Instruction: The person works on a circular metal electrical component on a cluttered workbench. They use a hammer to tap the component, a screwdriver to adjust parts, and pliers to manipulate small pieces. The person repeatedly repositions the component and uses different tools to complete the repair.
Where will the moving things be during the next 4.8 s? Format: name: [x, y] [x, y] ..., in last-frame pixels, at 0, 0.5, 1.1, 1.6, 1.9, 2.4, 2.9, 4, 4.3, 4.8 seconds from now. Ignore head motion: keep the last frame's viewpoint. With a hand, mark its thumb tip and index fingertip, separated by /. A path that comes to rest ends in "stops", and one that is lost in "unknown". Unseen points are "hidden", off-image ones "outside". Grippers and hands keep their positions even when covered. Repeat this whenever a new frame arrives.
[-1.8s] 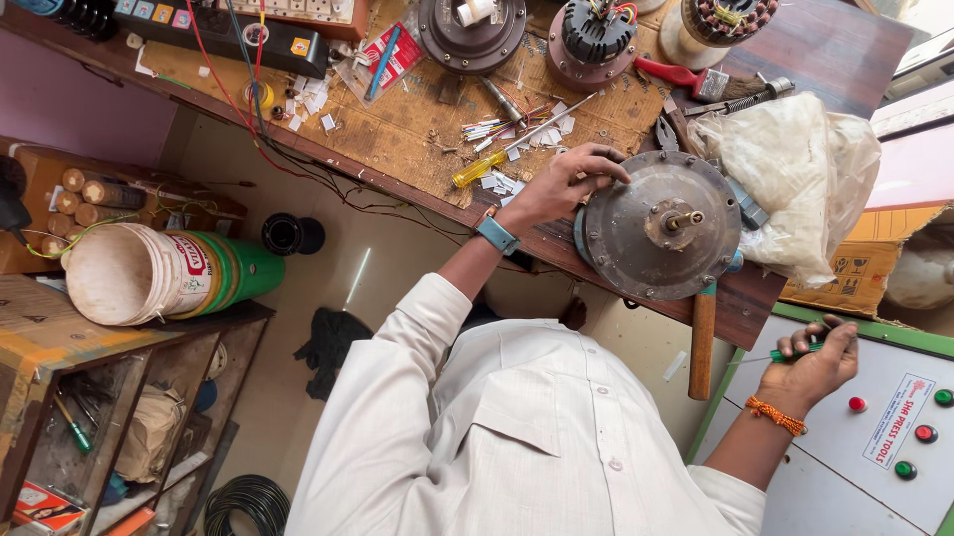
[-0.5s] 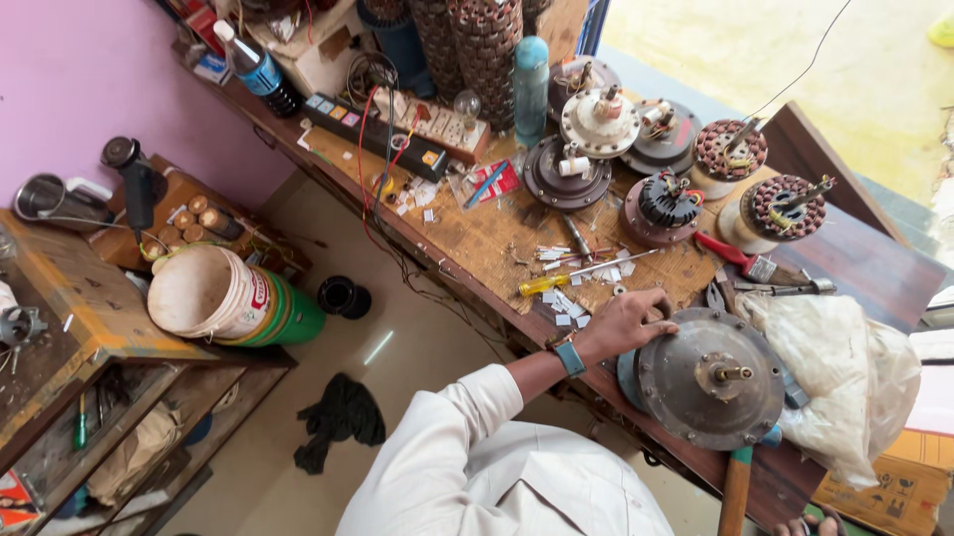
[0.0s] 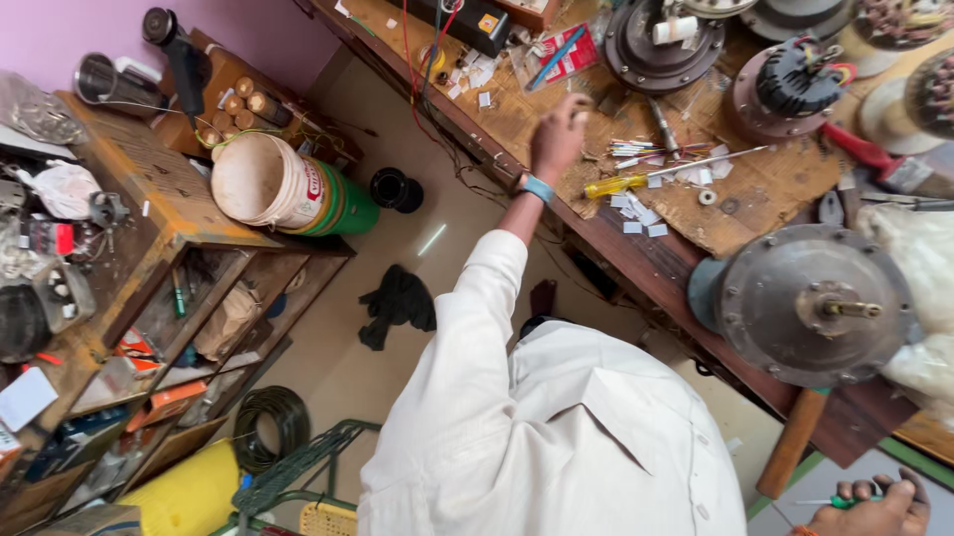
small green screwdriver: [842, 500] [814, 534] [824, 528] [762, 426] [754, 416] [861, 440] [868, 454] [836, 429] [833, 415] [888, 425]
small metal screw: hidden hidden hidden [788, 342] [803, 351] [824, 379] [816, 398] hidden hidden [846, 368]
left hand: [586, 107]/[591, 92] [584, 135]/[595, 122] [594, 160]/[605, 149] [766, 340]/[770, 330] [789, 356]/[797, 344] [790, 376]/[796, 365] [795, 388]/[803, 374] [782, 370]/[803, 370] [791, 373]/[807, 365] [793, 365]/[828, 339]
right hand: [912, 488]/[909, 474] [875, 510]/[872, 494] [893, 505]/[882, 491] [814, 379]/[788, 349] [812, 363]/[805, 346] [848, 387]/[858, 385] [833, 403]/[853, 400] [806, 387]/[810, 390] [801, 372]/[814, 375] [873, 377]/[878, 374]

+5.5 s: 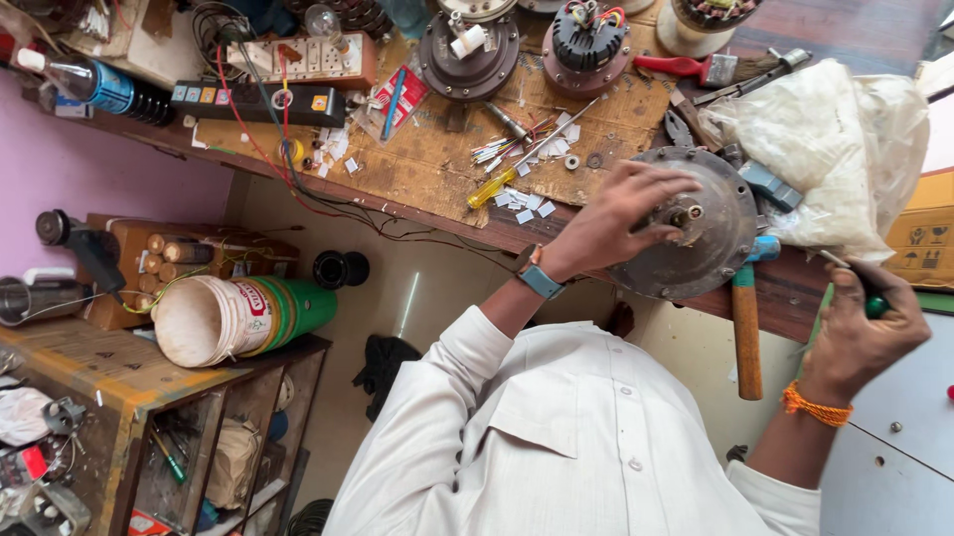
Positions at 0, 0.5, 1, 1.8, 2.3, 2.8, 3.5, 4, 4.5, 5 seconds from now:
small green screwdriver: [872, 307] [805, 214] hidden hidden hidden hidden hidden hidden hidden hidden
small metal screw: [832, 258] [750, 193] hidden hidden hidden hidden hidden hidden hidden hidden
left hand: [672, 237]/[687, 193] [664, 216]/[659, 197] [704, 229]/[726, 199] [551, 192]/[586, 193] [552, 207]/[594, 204] [532, 220]/[583, 212] [518, 230]/[575, 219] [519, 239]/[575, 227] [516, 242]/[574, 229] [506, 244]/[566, 231]
right hand: [838, 271]/[847, 268] [768, 194]/[773, 182] [755, 186]/[754, 176] [761, 187]/[763, 185] [762, 185]/[778, 188] [762, 190]/[772, 190] [761, 187]/[772, 183] [754, 178]/[765, 177] [763, 164]/[785, 157] [756, 183]/[770, 186]

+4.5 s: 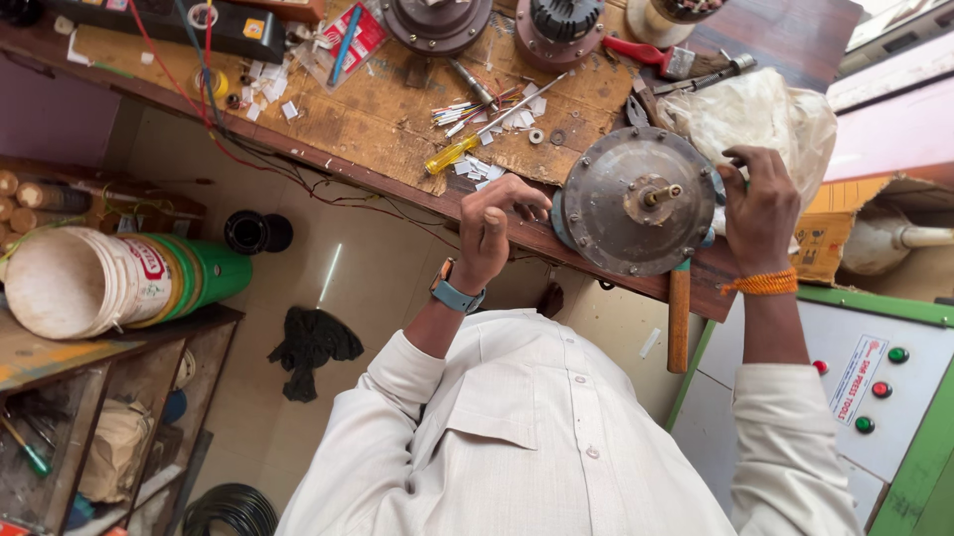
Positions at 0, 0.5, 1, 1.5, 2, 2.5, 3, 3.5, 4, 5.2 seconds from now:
small green screwdriver: hidden hidden [728, 185] [742, 195] [729, 189] [740, 186] [755, 219] [798, 204] [774, 182] [744, 159]
left hand: [491, 213]/[543, 205] [479, 214]/[535, 207] [470, 216]/[527, 204] [474, 212]/[531, 207] [471, 222]/[528, 208] [468, 221]/[526, 210] [498, 217]/[544, 216] [585, 169]/[581, 156] [579, 172]/[580, 153] [661, 218]/[663, 185]
right hand: [713, 159]/[731, 155] [704, 178]/[715, 181] [700, 178]/[719, 180] [709, 179]/[712, 168] [708, 177]/[711, 171] [697, 182]/[731, 184] [820, 192]/[802, 193] [774, 184]/[834, 184] [752, 170]/[792, 170] [714, 165]/[753, 145]

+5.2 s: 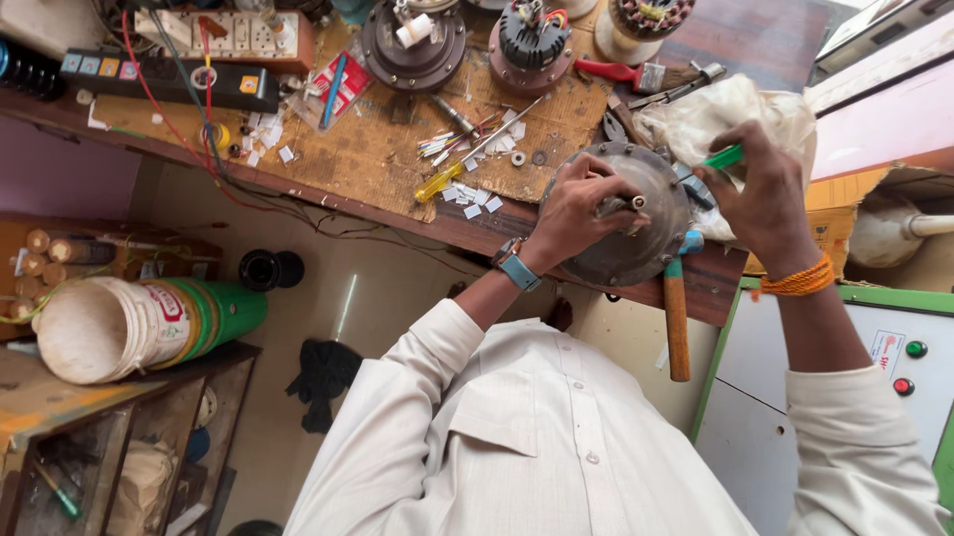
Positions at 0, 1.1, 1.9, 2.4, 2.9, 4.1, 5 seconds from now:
long yellow-handled screwdriver: [467, 159] [467, 159] [467, 159] [460, 156] [440, 128] [813, 163] [774, 149]
left hand: [642, 224]/[640, 192] [621, 225]/[627, 191] [643, 209]/[632, 185] [429, 194]/[411, 175] [439, 131]/[431, 99] [662, 176]/[680, 168] [627, 223]/[654, 187]
right hand: [688, 169]/[722, 147] [682, 161]/[714, 132] [665, 193]/[658, 180] [738, 271]/[732, 266] [837, 244]/[805, 237] outside/[912, 139] [864, 38]/[832, 93]

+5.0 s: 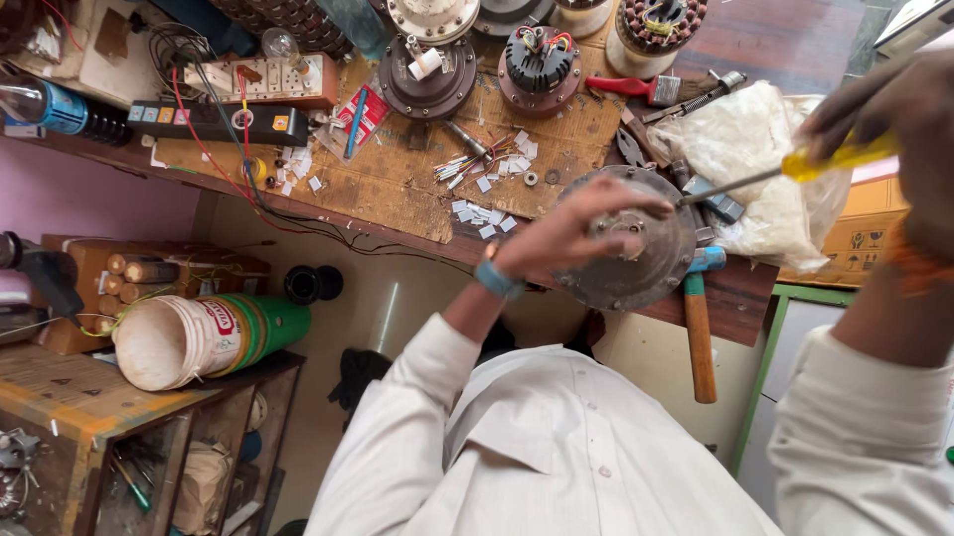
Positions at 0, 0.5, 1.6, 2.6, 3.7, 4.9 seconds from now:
long yellow-handled screwdriver: [778, 173] [796, 188] hidden [696, 333] [783, 397] hidden
left hand: [633, 248]/[658, 211] [650, 265]/[656, 247] [630, 256]/[630, 234] [622, 307]/[627, 280] [637, 241]/[670, 213] [614, 224]/[636, 209]
right hand: [863, 59]/[839, 113] [934, 168]/[868, 201] unknown

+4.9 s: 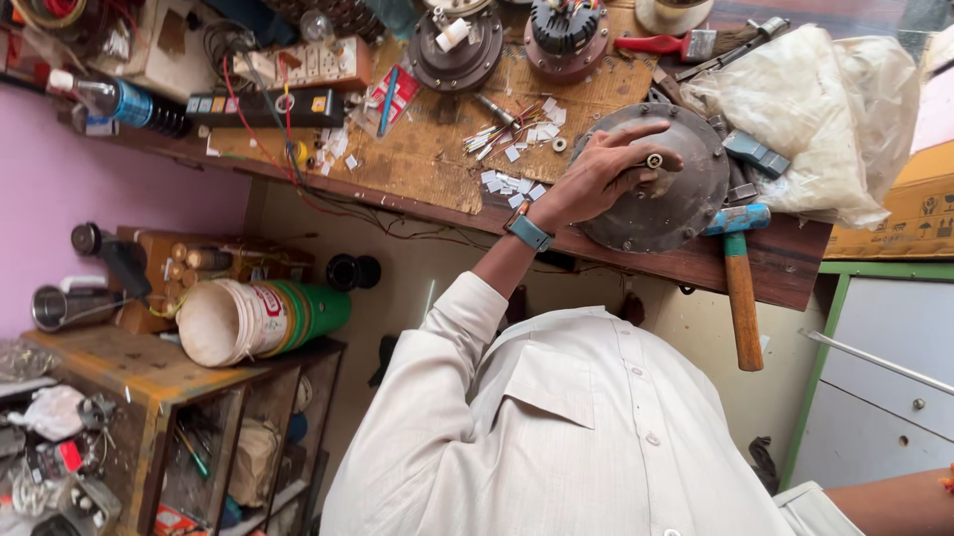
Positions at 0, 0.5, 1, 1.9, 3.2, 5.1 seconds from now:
round grey metal motor housing: [650, 177] [645, 175] [653, 187] [655, 188] [656, 196] [659, 200]
long yellow-handled screwdriver: hidden hidden [892, 273] [858, 312] [723, 290] hidden
left hand: [649, 178]/[673, 160] [658, 194]/[674, 138] [663, 202]/[655, 168] [672, 262]/[692, 252] [678, 215]/[702, 201] [681, 232]/[704, 205]

